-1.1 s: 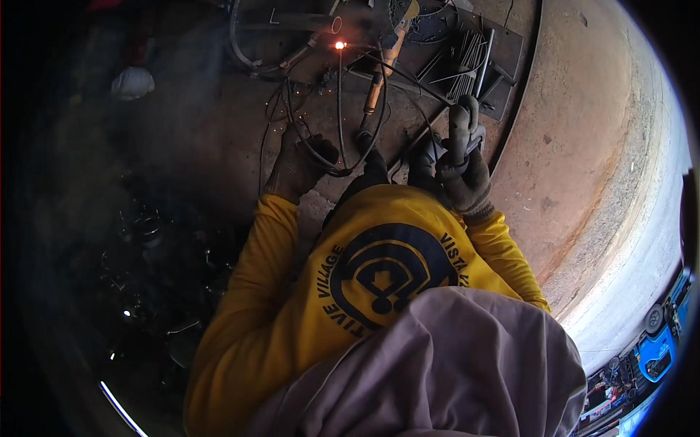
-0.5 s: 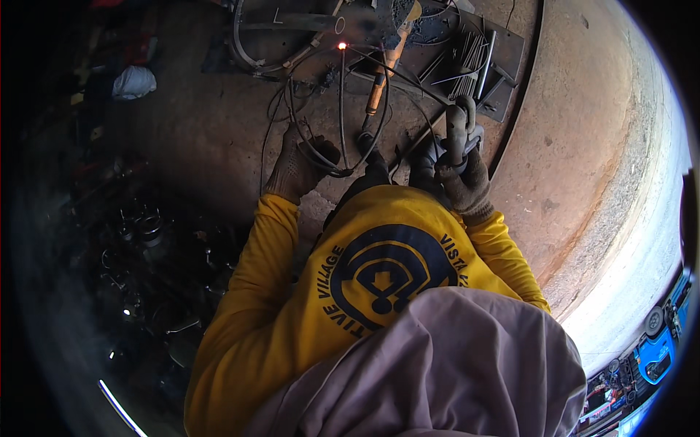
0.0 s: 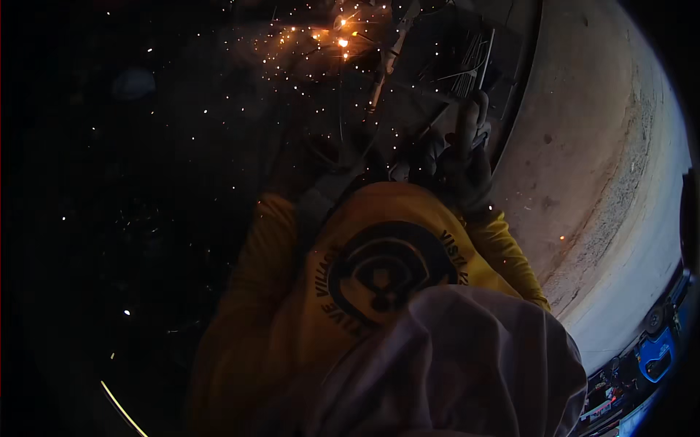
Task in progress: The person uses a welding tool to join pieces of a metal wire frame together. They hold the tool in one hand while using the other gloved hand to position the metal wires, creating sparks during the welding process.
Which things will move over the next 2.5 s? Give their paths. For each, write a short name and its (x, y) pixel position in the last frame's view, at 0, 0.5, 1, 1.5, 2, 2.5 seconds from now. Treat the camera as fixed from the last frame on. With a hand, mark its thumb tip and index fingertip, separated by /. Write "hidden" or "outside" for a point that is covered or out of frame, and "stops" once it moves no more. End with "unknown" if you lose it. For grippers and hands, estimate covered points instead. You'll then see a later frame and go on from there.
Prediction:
round metal wire frame: (337, 108) (336, 107) (340, 106) (338, 106) (312, 120) (304, 83)
welding electrode holder with rod: (468, 125) (462, 121) (462, 121) (485, 120) (501, 118) (505, 136)
left hand: (324, 141)/(328, 137) (291, 120)/(327, 136) (301, 115)/(316, 138) (299, 117)/(320, 130) (275, 133)/(288, 136) (288, 88)/(231, 83)
right hand: (448, 156)/(452, 131) (445, 160)/(447, 135) (446, 159)/(449, 132) (463, 156)/(468, 134) (474, 151)/(477, 129) (475, 166)/(481, 138)

